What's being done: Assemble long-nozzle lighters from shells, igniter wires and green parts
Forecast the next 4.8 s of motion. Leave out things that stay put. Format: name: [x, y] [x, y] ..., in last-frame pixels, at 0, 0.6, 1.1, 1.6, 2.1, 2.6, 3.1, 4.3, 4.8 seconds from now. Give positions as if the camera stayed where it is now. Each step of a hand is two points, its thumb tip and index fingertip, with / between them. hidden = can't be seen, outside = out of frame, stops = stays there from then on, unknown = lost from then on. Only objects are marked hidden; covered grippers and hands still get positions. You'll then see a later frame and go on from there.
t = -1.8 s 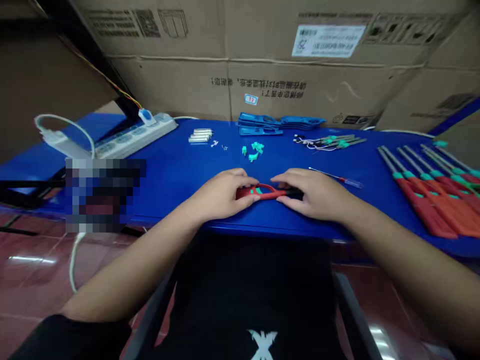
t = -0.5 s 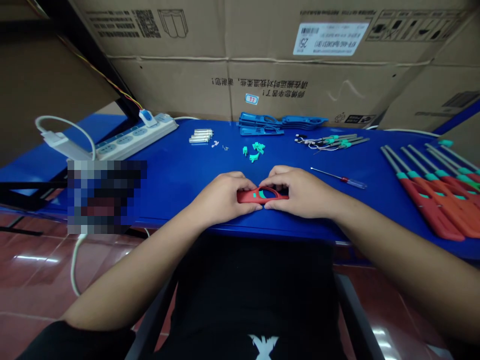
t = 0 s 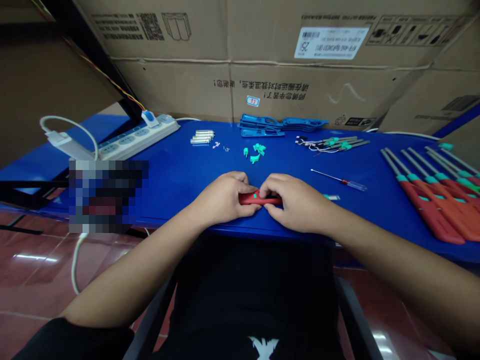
red lighter shell half: [257, 198] [255, 198] [255, 198] [254, 198] [253, 198] [252, 197] [253, 197] [266, 174] [266, 174]
left hand: [257, 207]/[259, 201] [258, 208]/[254, 197] [258, 208]/[256, 198] [259, 208]/[258, 197] [249, 209]/[251, 197] [238, 208]/[245, 193] [239, 208]/[246, 194] [255, 203]/[260, 201] [254, 203]/[260, 203]
right hand: [269, 204]/[264, 199] [270, 206]/[263, 194] [271, 208]/[263, 194] [268, 205]/[264, 198] [267, 203]/[262, 195] [267, 201]/[261, 197] [267, 202]/[262, 198] [282, 202]/[274, 203] [281, 201]/[274, 203]

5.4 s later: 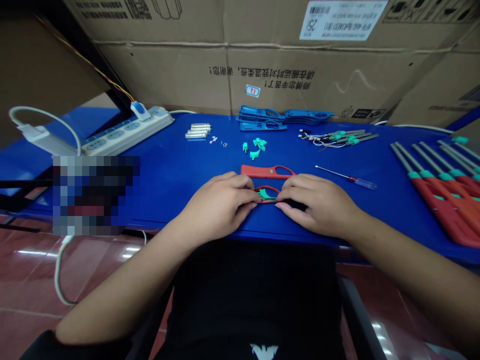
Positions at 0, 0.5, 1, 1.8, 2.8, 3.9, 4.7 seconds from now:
right hand: [281, 204]/[276, 203] [285, 209]/[275, 205] [281, 208]/[275, 203] [281, 210]/[273, 204] [280, 214]/[274, 209] [288, 207]/[282, 204] [292, 197]/[287, 202]

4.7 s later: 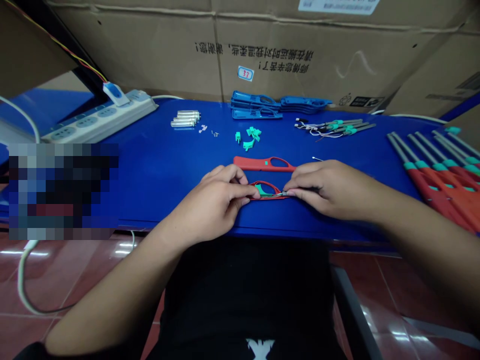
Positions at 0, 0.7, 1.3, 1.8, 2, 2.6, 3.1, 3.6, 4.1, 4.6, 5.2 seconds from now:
left hand: [247, 198]/[263, 197] [249, 198]/[262, 198] [249, 197]/[263, 197] [249, 199]/[262, 198] [247, 197]/[261, 198] [248, 198]/[263, 199] [246, 201]/[253, 201] [247, 201]/[258, 201] [247, 200]/[257, 200] [231, 203]/[252, 195] [230, 197]/[247, 196]
right hand: [288, 191]/[282, 196] [290, 195]/[285, 201] [290, 191]/[280, 198] [289, 193]/[283, 199] [289, 193]/[277, 195] [292, 197]/[272, 200] stops

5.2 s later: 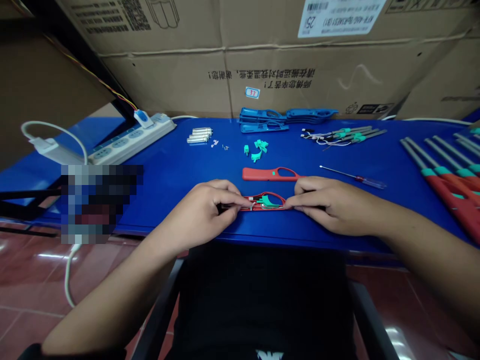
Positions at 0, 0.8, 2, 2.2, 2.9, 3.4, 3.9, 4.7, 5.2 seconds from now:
red lighter shell half: [271, 174] [271, 174] [271, 174] [271, 174] [270, 175] [258, 200] stops
left hand: [240, 206]/[256, 205] [244, 202]/[251, 199] [239, 204]/[258, 201] [238, 204]/[258, 201] [242, 200]/[244, 184] [244, 213]/[245, 180] [241, 212]/[246, 192] [243, 211]/[251, 193] [247, 209]/[251, 196]
right hand: [298, 208]/[280, 209] [298, 210]/[280, 209] [273, 209]/[260, 207] [273, 209]/[259, 208] [281, 181]/[273, 166] [268, 210]/[260, 196] [267, 207]/[257, 197] [266, 210]/[260, 202] [293, 204]/[290, 204]

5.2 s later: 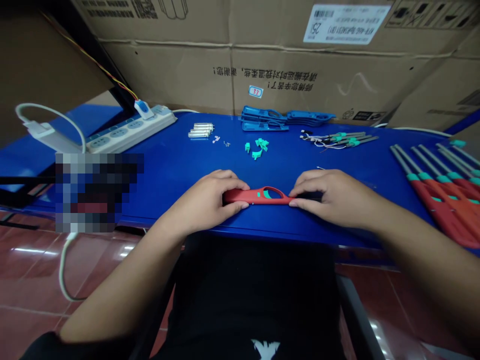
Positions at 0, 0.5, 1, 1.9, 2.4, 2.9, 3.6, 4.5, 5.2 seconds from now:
red long-nozzle lighter body: [271, 198] [270, 201] [272, 201] [273, 197] [263, 99] [257, 132] [248, 156] [245, 183] [235, 181]
red lighter shell half: [258, 196] [262, 200] [263, 198] [266, 195] [267, 121] [265, 143] [260, 164] [251, 183] [253, 183]
left hand: [247, 204]/[251, 192] [273, 203]/[273, 192] [273, 205]/[271, 192] [271, 200]/[270, 191] [260, 84]/[261, 103] unknown
right hand: [291, 201]/[288, 201] [296, 210]/[288, 197] [333, 208]/[323, 187] [286, 201]/[279, 196] [270, 128]/[280, 123] [267, 165]/[261, 135] [259, 180]/[251, 158] [255, 197]/[246, 181] [277, 165]/[267, 141]

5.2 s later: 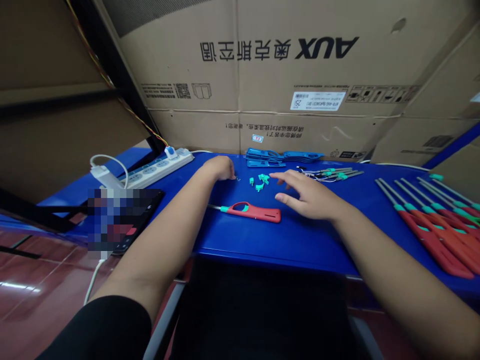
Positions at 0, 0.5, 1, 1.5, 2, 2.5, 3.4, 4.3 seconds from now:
red long-nozzle lighter body: [241, 210] [241, 210] [241, 210] [241, 210] [261, 215] [264, 216] [265, 216] [270, 215]
red lighter shell half: [254, 212] [254, 212] [254, 212] [254, 212] [272, 214] [272, 216] [272, 215] [276, 215]
tiny screw: hidden [272, 178] [286, 170] [296, 164] [279, 207] [276, 211] hidden hidden
left hand: [234, 181]/[232, 178] [270, 180]/[266, 180] [285, 171]/[292, 167] [289, 163]/[298, 163] [273, 222]/[275, 215] [275, 223]/[273, 213] [271, 222]/[279, 212] [279, 221]/[285, 211]
right hand: [276, 197]/[268, 178] [273, 182]/[276, 178] [286, 169]/[293, 166] [299, 164]/[296, 166] [284, 209]/[280, 212] [282, 213]/[277, 216] [300, 215]/[285, 210] [325, 190]/[313, 188]

